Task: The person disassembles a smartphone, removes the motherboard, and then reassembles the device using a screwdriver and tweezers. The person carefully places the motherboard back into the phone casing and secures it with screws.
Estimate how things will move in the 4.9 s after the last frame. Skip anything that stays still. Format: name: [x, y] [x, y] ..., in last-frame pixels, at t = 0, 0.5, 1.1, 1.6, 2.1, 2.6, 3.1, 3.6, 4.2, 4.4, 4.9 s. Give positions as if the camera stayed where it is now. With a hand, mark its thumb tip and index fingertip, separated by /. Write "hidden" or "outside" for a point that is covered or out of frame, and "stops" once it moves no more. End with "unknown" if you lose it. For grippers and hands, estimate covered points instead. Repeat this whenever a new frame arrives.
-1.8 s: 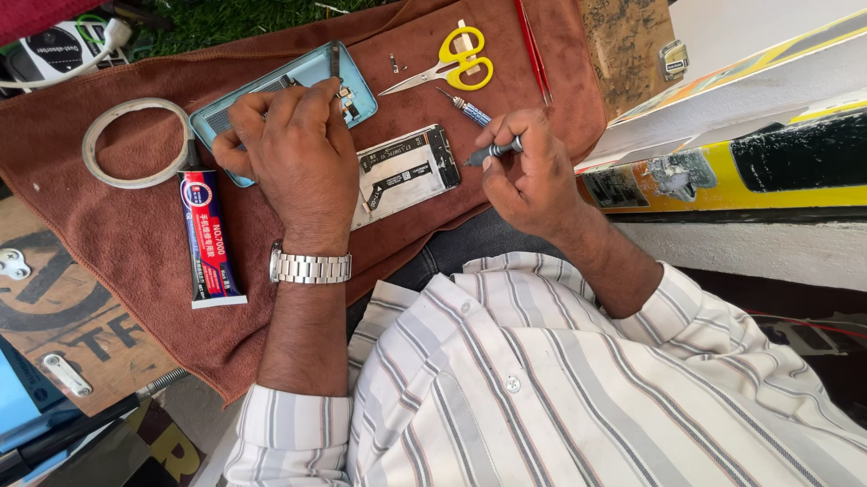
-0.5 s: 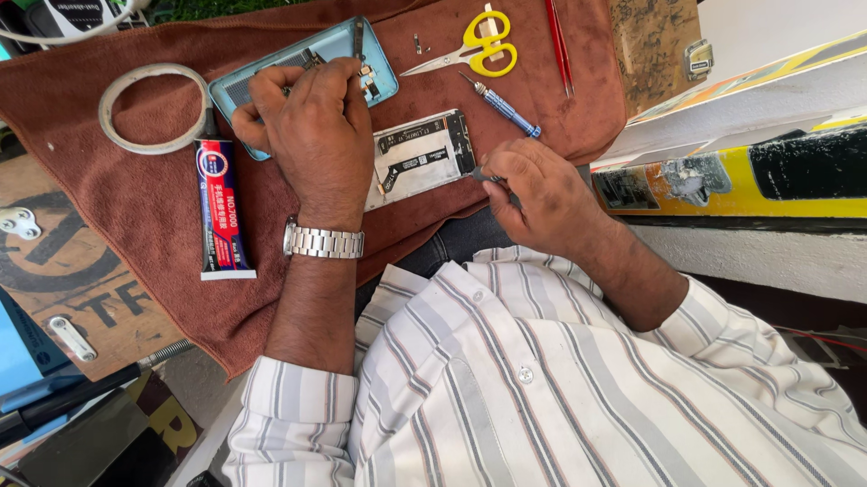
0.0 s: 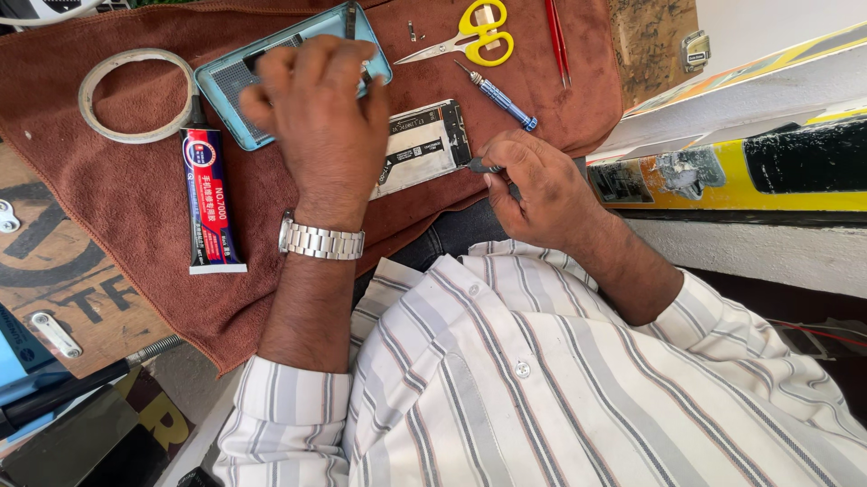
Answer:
gray precision screwdriver: [488, 168] [482, 167] [487, 163] [486, 165] [544, 89] [546, 63] [536, 63] stops
red tweezers: [557, 38] [557, 38] [557, 38] [557, 38] [557, 38] [557, 38] [557, 18] [591, 10] [571, 56] [569, 61] [613, 79]
white phone frame with screen: [410, 149] [410, 149] [410, 149] [410, 149] [410, 149] [410, 149] [410, 149] [339, 163] [399, 137] [413, 134] [448, 117]
left hand: [377, 89]/[379, 70] [453, 173]/[458, 151] [458, 163]/[456, 149] [463, 174]/[453, 159] [454, 173]/[452, 157] [385, 85]/[383, 79] [456, 168]/[455, 101] [444, 180]/[450, 98] [457, 158]/[468, 69] [465, 150]/[464, 61] [473, 143]/[458, 64]
right hand: [494, 177]/[489, 161] [498, 175]/[495, 163] [501, 179]/[498, 152] [513, 178]/[502, 157] [551, 103]/[573, 94] [549, 86]/[557, 83] [562, 44]/[580, 21] [592, 27]/[596, 21] [590, 49]/[559, 71] [571, 69]/[554, 61] [541, 108]/[572, 81]

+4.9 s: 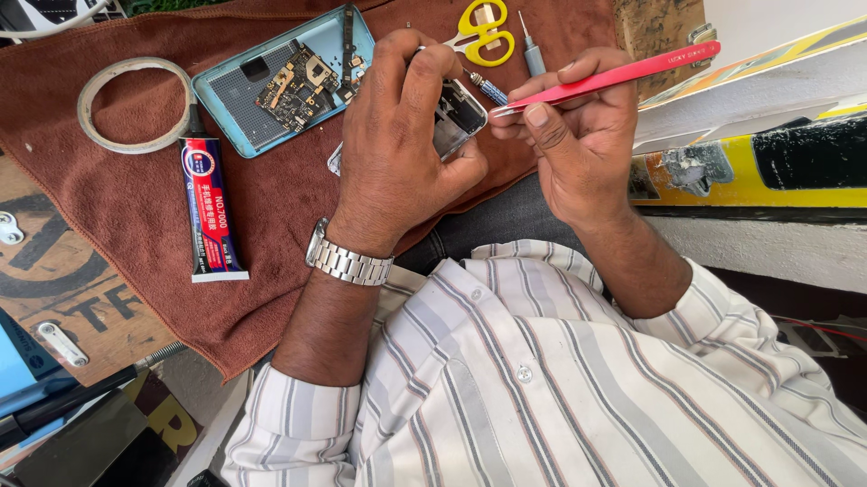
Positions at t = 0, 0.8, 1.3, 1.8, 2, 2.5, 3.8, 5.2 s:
red tweezers: [610, 78] [587, 80] [585, 78] [537, 95] [534, 93] [532, 96] [523, 100] [528, 103]
white phone frame with screen: [440, 122] [408, 139] [411, 135] [393, 146] [394, 144] [408, 144] stops
black plastic speaker cover: [463, 110] [465, 120] [450, 134] [428, 151] [420, 157] [402, 172] hidden [255, 79]
left hand: [469, 145]/[452, 66] [497, 144]/[454, 80] [488, 142]/[445, 83] [466, 121]/[442, 59] [458, 115]/[443, 61] [392, 133]/[382, 93] [316, 140]/[290, 101] [368, 161]/[338, 112]
right hand: [538, 108]/[569, 81] [538, 111]/[559, 75] [545, 106]/[562, 72] [508, 113]/[515, 96] [503, 116]/[510, 99] [494, 122]/[503, 103] [487, 124]/[498, 105] [483, 131]/[494, 112]

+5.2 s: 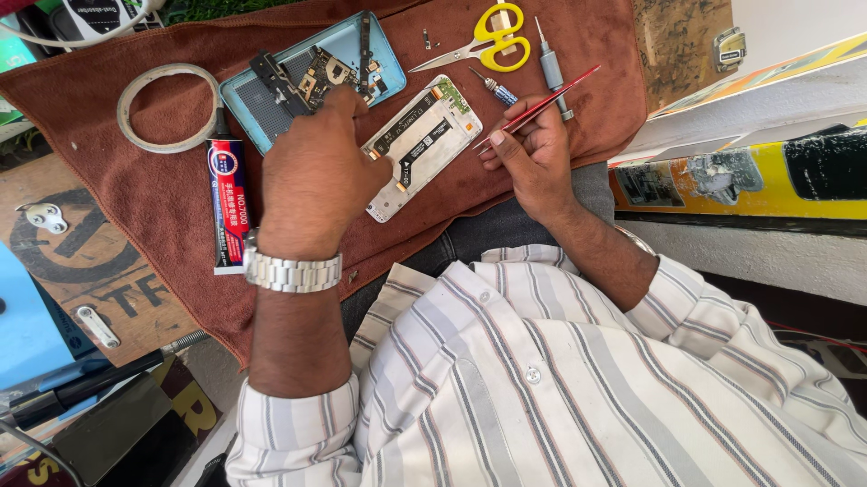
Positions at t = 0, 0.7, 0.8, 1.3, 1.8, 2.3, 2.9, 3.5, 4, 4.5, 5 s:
green circuit board with flex cable: [444, 92] [445, 92] [447, 92] [417, 110] [355, 66] stops
left hand: [383, 161]/[355, 113] [397, 124]/[374, 73] [399, 119]/[377, 74] [364, 92]/[348, 46] [241, 98]/[215, 62] [397, 132]/[375, 124] [360, 143]/[352, 125] [293, 103]/[277, 79] [225, 103]/[212, 79] [259, 113]/[241, 91] [333, 136]/[283, 132]

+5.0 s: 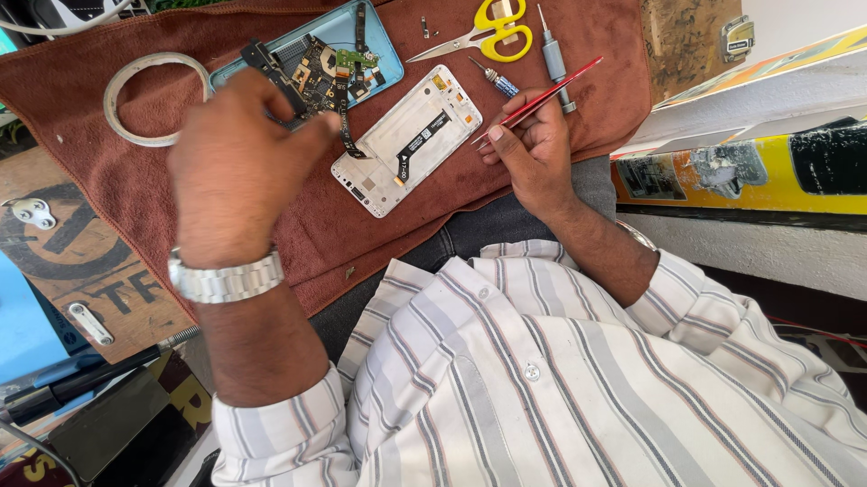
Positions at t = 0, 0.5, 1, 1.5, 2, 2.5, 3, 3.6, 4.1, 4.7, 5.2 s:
red tweezers: [540, 97] [541, 99] [542, 99] [541, 98] [545, 93] [542, 95] [542, 98] [550, 87] [481, 141] [552, 33] [590, 10]
white phone frame with screen: [406, 141] [406, 141] [406, 141] [436, 122] [434, 109] [397, 98] [416, 116] [428, 118] [430, 127] [434, 131] [439, 132]
green circuit board with flex cable: [351, 61] [353, 35] [340, 41] stops
left hand: [331, 128]/[279, 124] [310, 97]/[280, 72] [316, 66]/[290, 48] [434, 176]/[414, 69] [443, 143]/[409, 38] [333, 86]/[429, 57] [400, 116]/[441, 66] [387, 83]/[449, 57] [394, 70]/[460, 92] [396, 68]/[462, 81] [403, 68]/[469, 84]
right hand: [497, 127]/[509, 108] [499, 128]/[510, 109] [498, 129]/[510, 109] [496, 128]/[507, 109] [506, 120]/[516, 102] [500, 122]/[511, 106] [501, 126]/[511, 107] [510, 134]/[515, 115] [457, 186]/[471, 151] [490, 79]/[532, 57] [538, 28]/[569, 15]

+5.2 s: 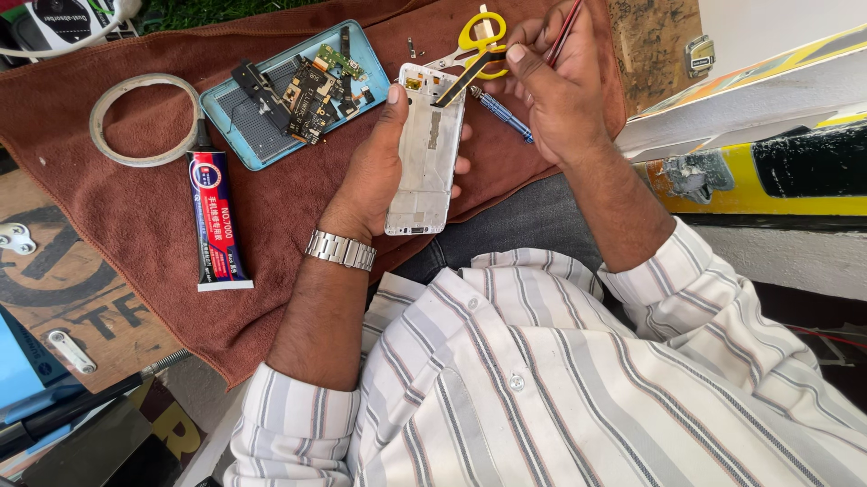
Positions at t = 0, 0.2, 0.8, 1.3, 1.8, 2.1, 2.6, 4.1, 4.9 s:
red tweezers: [564, 32] [562, 37] [483, 62] [422, 172] [424, 227] [440, 214] [535, 115] [537, 57] [537, 57]
white phone frame with screen: [425, 149] [425, 148] [417, 150] [407, 154] [408, 154] [415, 154] [420, 161] [428, 160] [428, 160]
green circuit board with flex cable: [335, 61] [335, 61] [335, 61] [335, 61] [335, 61] [335, 61] [335, 61] [416, 65] [439, 118]
left hand: [389, 89]/[453, 103] [371, 84]/[452, 97] [342, 84]/[449, 97] [343, 85]/[438, 97] [342, 93]/[434, 100] [394, 116]/[433, 108] [417, 166]/[414, 122] [387, 82]/[391, 89] [421, 131]/[415, 126]
right hand: [516, 50]/[544, 37] [517, 58]/[545, 40] [466, 106]/[475, 92] [460, 169]/[429, 130] [459, 216]/[419, 178] [459, 213]/[441, 194] [505, 149]/[516, 139] [523, 82]/[540, 37] [457, 145]/[457, 125]

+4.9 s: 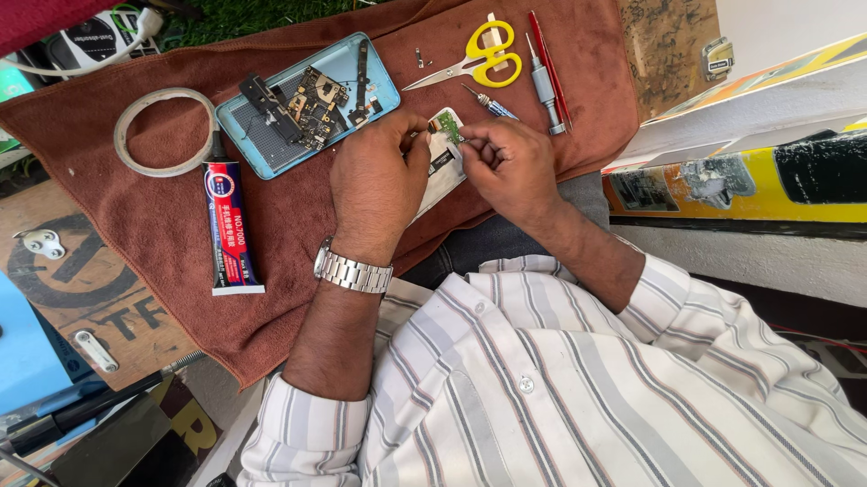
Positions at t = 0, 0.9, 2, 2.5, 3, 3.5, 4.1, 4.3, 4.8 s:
white phone frame with screen: [436, 169] [436, 169] [436, 169] [436, 169] [436, 169] [436, 169] [436, 169] [436, 169] [417, 168]
green circuit board with flex cable: [444, 126] [448, 123] [456, 105] [487, 89] [450, 90] [450, 90] [450, 90] [446, 100] [462, 109]
left hand: [427, 138]/[422, 133] [432, 128]/[427, 128] [466, 148]/[459, 128] [460, 130]/[458, 120] [458, 145]/[454, 139] [334, 146]/[321, 162] [389, 140]/[388, 134] [383, 136]/[375, 132] [433, 169]/[418, 129]
right hand: [464, 150]/[463, 131] [469, 137]/[469, 130] [482, 133]/[472, 137] [503, 110]/[506, 106] [472, 143]/[472, 142] [401, 88]/[401, 78] [481, 129]/[486, 112] [478, 121]/[484, 99] [478, 119]/[485, 113]

